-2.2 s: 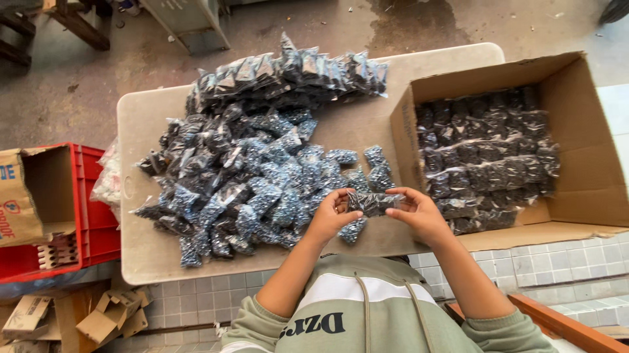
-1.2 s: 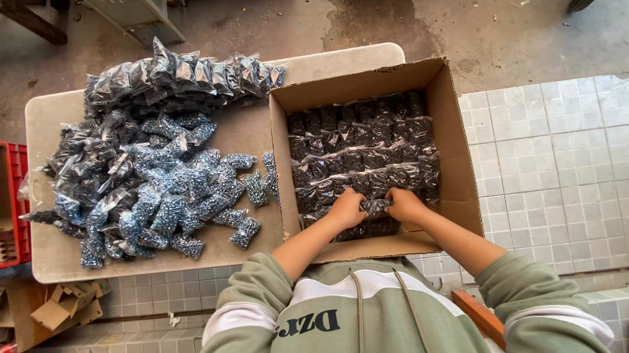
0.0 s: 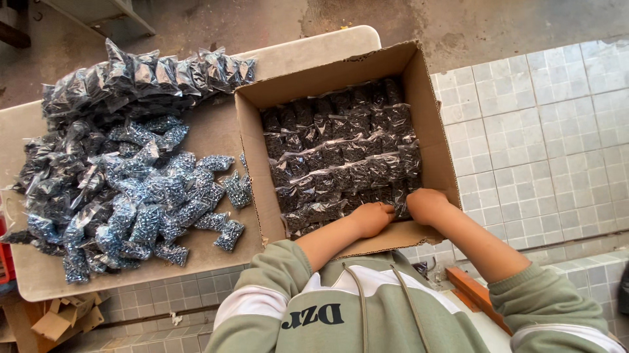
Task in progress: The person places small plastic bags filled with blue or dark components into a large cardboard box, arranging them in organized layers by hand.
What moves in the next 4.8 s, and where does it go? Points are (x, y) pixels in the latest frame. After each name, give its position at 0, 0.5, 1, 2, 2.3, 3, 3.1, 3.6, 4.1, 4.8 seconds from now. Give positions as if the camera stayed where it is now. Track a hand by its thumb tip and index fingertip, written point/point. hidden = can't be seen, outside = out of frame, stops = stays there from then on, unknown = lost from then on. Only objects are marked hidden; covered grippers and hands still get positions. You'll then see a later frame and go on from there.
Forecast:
small bag of blue components: hidden hidden hidden hidden hidden hidden hidden (118, 229) (152, 239) hidden
left hand: (387, 224)/(391, 217) (388, 214)/(393, 207) (391, 226)/(396, 207) (389, 216)/(398, 208) (386, 215)/(392, 207) (197, 217)/(196, 210) (172, 224)/(170, 217) (127, 246)/(105, 232) (153, 248)/(146, 231) (102, 227)/(75, 213)
right hand: (418, 209)/(422, 211) (413, 217)/(416, 219) (423, 218)/(411, 213) (419, 217)/(419, 215) (419, 215)/(416, 212) (203, 216)/(194, 207) (180, 220)/(174, 208) (152, 246)/(110, 230) (168, 234)/(147, 230) (111, 221)/(101, 203)

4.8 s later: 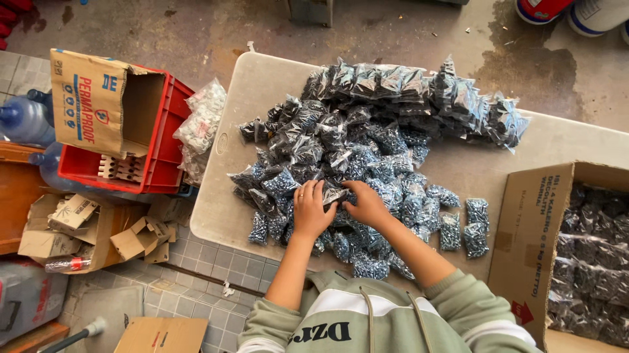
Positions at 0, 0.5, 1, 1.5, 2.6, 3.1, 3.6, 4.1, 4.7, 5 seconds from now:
small bag of dark components: (334, 194) (330, 192) (400, 197) (585, 248) (574, 301) (569, 300) hidden hidden hidden hidden
left hand: (333, 206)/(322, 183) (333, 197)/(329, 187) (401, 204)/(390, 195) (582, 264)/(564, 233) (557, 312)/(556, 298) (545, 308)/(544, 293) (579, 296)/(572, 282) (381, 224)/(376, 217) (320, 215)/(309, 209) (328, 217)/(314, 210)
right hand: (344, 204)/(341, 182) (335, 193)/(331, 187) (399, 207)/(403, 198) (582, 269)/(583, 254) (586, 302)/(586, 291) (615, 337)/(586, 306) (611, 299)/(592, 282) (389, 227)/(381, 213) (322, 217)/(333, 204) (331, 219)/(339, 210)

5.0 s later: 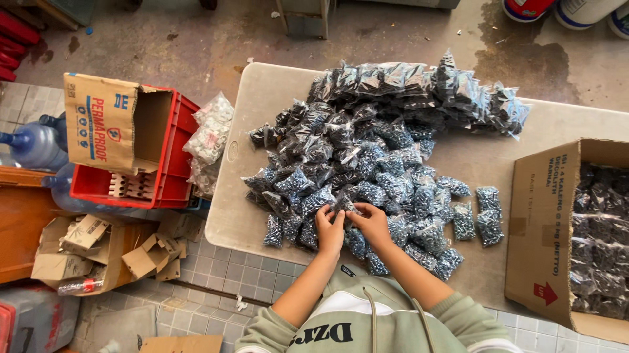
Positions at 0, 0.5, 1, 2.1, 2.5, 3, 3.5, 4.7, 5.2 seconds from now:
small bag of dark components: (343, 204) (418, 207) (621, 245) outside (622, 287) hidden hidden hidden hidden
small bag of dark components: hidden hidden hidden hidden hidden hidden hidden (347, 191) (430, 194)
left hand: (342, 212)/(328, 207) (415, 217)/(407, 202) (615, 251)/(600, 238) (620, 293)/(628, 288) (608, 292)/(622, 286) outside (418, 223)/(418, 213) (344, 194)/(341, 177) (425, 201)/(418, 188)
right hand: (346, 213)/(353, 205) (424, 220)/(426, 209) outside outside outside/(621, 290) outside (423, 232)/(412, 216) (359, 193)/(353, 185) (436, 204)/(446, 189)

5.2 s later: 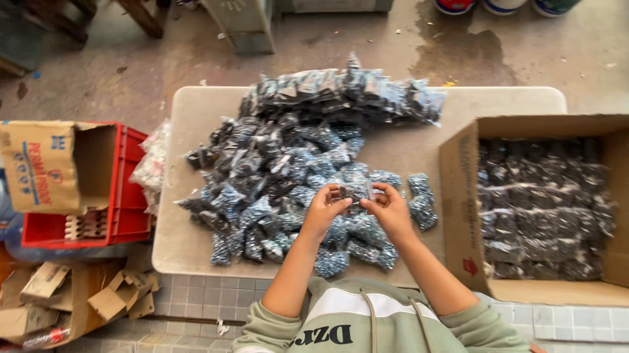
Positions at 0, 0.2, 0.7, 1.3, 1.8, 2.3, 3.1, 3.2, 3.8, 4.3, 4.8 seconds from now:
small bag of dark components: (356, 192) (442, 196) (574, 237) (578, 246) hidden hidden hidden hidden hidden hidden hidden
small bag of dark components: hidden hidden hidden hidden hidden hidden (273, 223) (274, 224) (322, 211) (524, 219) (570, 254)
left hand: (350, 200)/(344, 188) (436, 205)/(425, 186) (572, 249)/(561, 229) (570, 244)/(575, 243) (588, 246)/(598, 239) (445, 211)/(440, 213) (277, 231)/(264, 225) (275, 232)/(264, 225) (326, 220)/(309, 204) (525, 226)/(510, 202) (578, 262)/(570, 247)
right hand: (362, 202)/(371, 185) (450, 207)/(465, 185) (579, 250)/(582, 242) (586, 274)/(578, 245) (604, 270)/(594, 243) (449, 213)/(443, 209) (279, 228)/(275, 208) (280, 228)/(275, 210) (330, 214)/(333, 196) (532, 226)/(528, 213) (579, 259)/(580, 253)

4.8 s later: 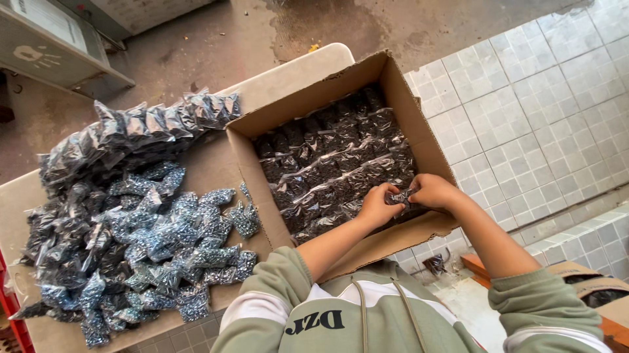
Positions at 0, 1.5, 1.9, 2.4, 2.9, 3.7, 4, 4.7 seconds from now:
small bag of dark components: hidden hidden hidden (127, 294) (126, 301) (238, 243) (329, 223) (328, 239)
left hand: (403, 205)/(397, 192) (295, 217)/(290, 210) (145, 300)/(146, 295) (124, 303)/(128, 294) (113, 307)/(115, 298) (227, 248)/(224, 236) (314, 237)/(311, 222) (316, 254)/(317, 255)
right hand: (408, 200)/(412, 191) (292, 215)/(287, 206) (151, 297)/(148, 293) (114, 309)/(138, 289) (132, 298)/(138, 289) (248, 246)/(247, 220) (346, 228)/(342, 209) (344, 239)/(333, 238)

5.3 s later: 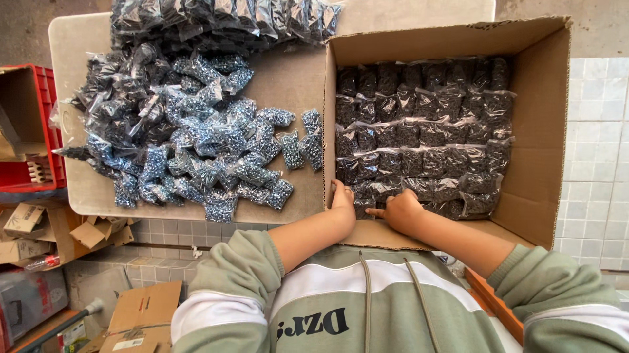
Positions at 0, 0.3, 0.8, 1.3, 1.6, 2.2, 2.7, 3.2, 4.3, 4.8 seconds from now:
large cardboard box: (440, 137) (440, 137) (440, 137) (439, 137) (434, 142) (433, 134) (438, 142) (437, 143) (446, 94) (351, 112)
left hand: (337, 206)/(344, 199) (335, 207)/(341, 198) (343, 217)/(351, 207) (345, 212)/(352, 207) (339, 196)/(354, 186) (357, 182)/(349, 176) (336, 227)/(340, 205) (330, 228)/(326, 199) (366, 204)/(369, 193) (242, 200)/(240, 184)
right hand: (389, 212)/(370, 210) (394, 212)/(373, 211) (401, 219)/(383, 203) (387, 233)/(399, 231) (389, 219)/(400, 219) (383, 220)/(398, 218) (442, 262)/(458, 263) (466, 232)/(464, 212) (384, 214)/(379, 195) (242, 205)/(237, 196)

